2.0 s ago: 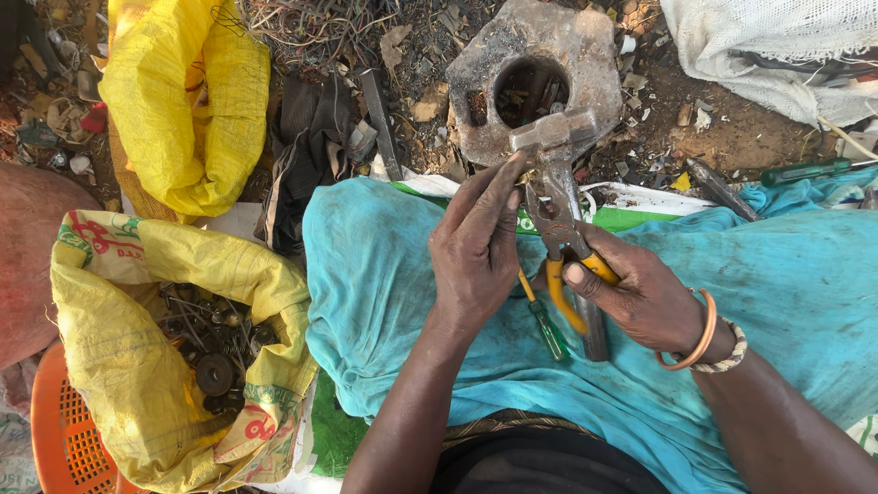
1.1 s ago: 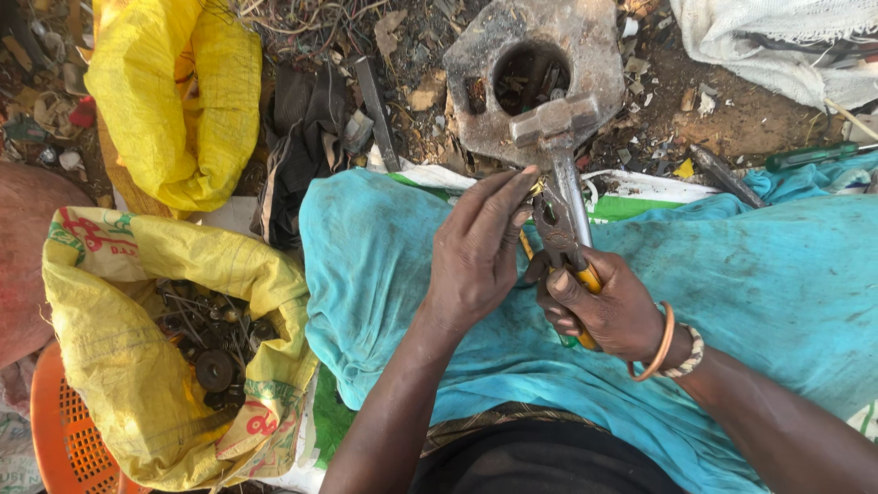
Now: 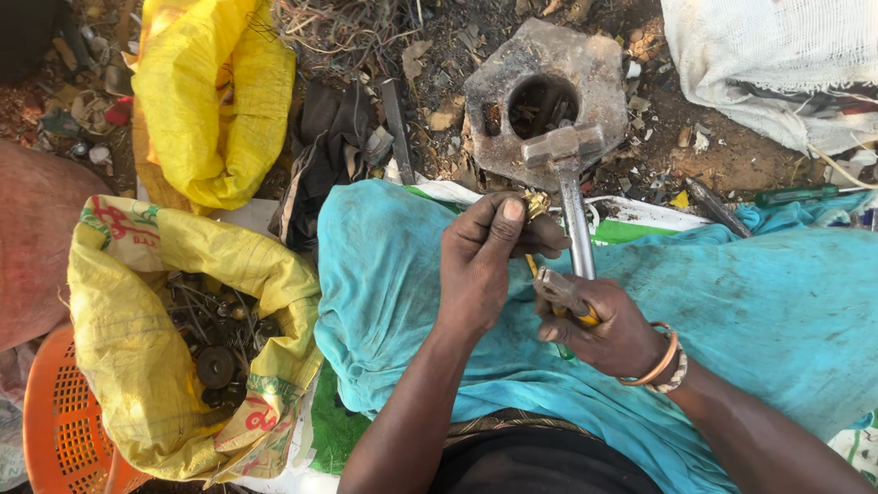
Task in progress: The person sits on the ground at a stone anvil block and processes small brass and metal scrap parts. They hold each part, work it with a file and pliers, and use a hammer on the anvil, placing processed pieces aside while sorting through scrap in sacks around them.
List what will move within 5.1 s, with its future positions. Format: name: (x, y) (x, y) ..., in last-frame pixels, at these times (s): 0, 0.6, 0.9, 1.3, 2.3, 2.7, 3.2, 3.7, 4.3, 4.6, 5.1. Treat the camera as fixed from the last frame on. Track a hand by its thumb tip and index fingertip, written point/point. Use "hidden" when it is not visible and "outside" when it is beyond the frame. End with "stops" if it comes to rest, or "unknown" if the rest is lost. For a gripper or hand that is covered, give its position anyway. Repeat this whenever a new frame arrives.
yellow-handled pliers: (568, 301) (622, 266) (603, 226) (600, 237) (588, 244) (582, 273) (600, 280) (585, 251) (585, 254) (589, 250) (600, 272)
small brass part: (535, 204) (519, 202) (491, 185) (532, 209) (537, 217) (527, 244) (535, 234) (527, 225) (535, 231) (528, 225) (516, 237)
left hand: (512, 209)/(536, 220) (532, 222)/(525, 197) (487, 203)/(497, 179) (526, 228)/(528, 198) (539, 244)/(526, 210) (513, 257)/(521, 249) (519, 237)/(539, 248) (518, 243)/(522, 222) (537, 251)/(521, 220) (530, 233)/(518, 207) (507, 244)/(540, 229)
right hand: (541, 335)/(535, 293) (582, 224)/(582, 216) (604, 246)/(599, 213) (605, 254)/(606, 203) (604, 262)/(601, 210) (553, 292)/(561, 255) (576, 309)/(558, 278) (575, 267)/(579, 221) (584, 268)/(594, 216) (587, 268)/(589, 222) (570, 289)/(560, 252)

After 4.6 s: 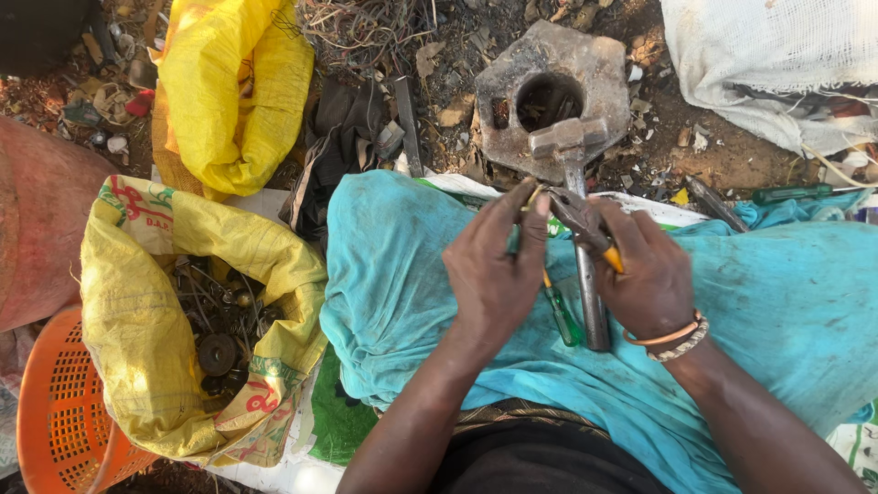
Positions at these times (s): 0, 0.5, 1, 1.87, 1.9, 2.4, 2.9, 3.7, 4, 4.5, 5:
yellow-handled pliers: (593, 231) (603, 251) (692, 242) (706, 244) (705, 243) (630, 217) (590, 234) (583, 260) (586, 236) (595, 223) (598, 237)
small brass part: (536, 196) (525, 209) (559, 227) (591, 240) (592, 240) (558, 209) (539, 197) (544, 216) (531, 200) (546, 199) (546, 206)
left hand: (539, 203)/(527, 179) (516, 213)/(548, 202) (565, 239)/(577, 224) (582, 242)/(592, 222) (582, 243)/(591, 222) (553, 224)/(552, 207) (528, 212)/(529, 192) (530, 219)/(535, 208) (522, 213)/(523, 198) (543, 218)/(532, 200) (541, 224)/(535, 206)
right hand: (591, 250)/(594, 202) (575, 267)/(565, 233) (612, 260)/(642, 229) (604, 259)/(645, 224) (604, 259)/(645, 224) (605, 231)/(608, 197) (581, 249)/(582, 196) (557, 291)/(543, 255) (576, 256)/(578, 206) (596, 239)/(604, 183) (576, 253)/(597, 208)

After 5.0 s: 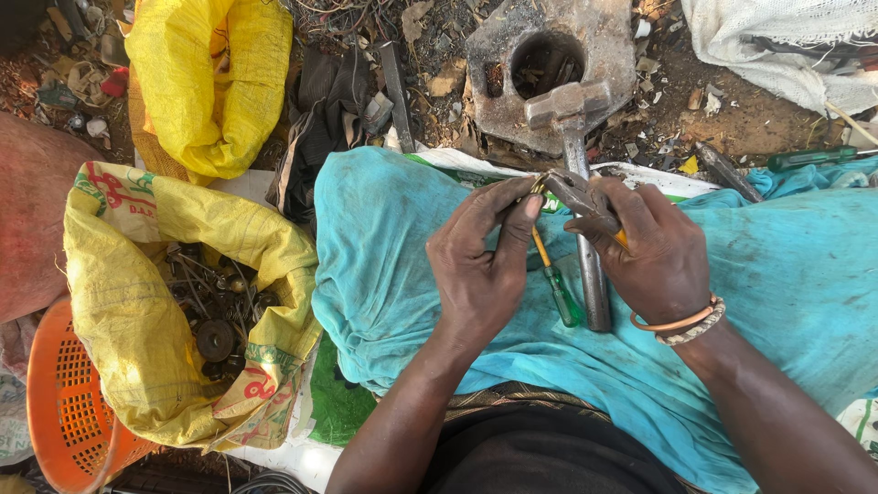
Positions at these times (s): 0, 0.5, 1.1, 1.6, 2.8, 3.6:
yellow-handled pliers: (598, 214) (567, 239) (606, 210) (649, 230) (617, 186) (599, 189)
small brass part: (539, 184) (515, 203) (536, 189) (599, 236) (544, 192) (535, 154)
left hand: (535, 204)/(528, 184) (495, 207)/(505, 198) (519, 198)/(528, 176) (594, 263)/(586, 226) (542, 207)/(540, 192) (533, 168)/(526, 166)
right hand: (574, 232)/(597, 183) (545, 273)/(539, 250) (591, 226)/(600, 165) (638, 235)/(676, 193) (598, 222)/(606, 189) (588, 269)/(549, 213)

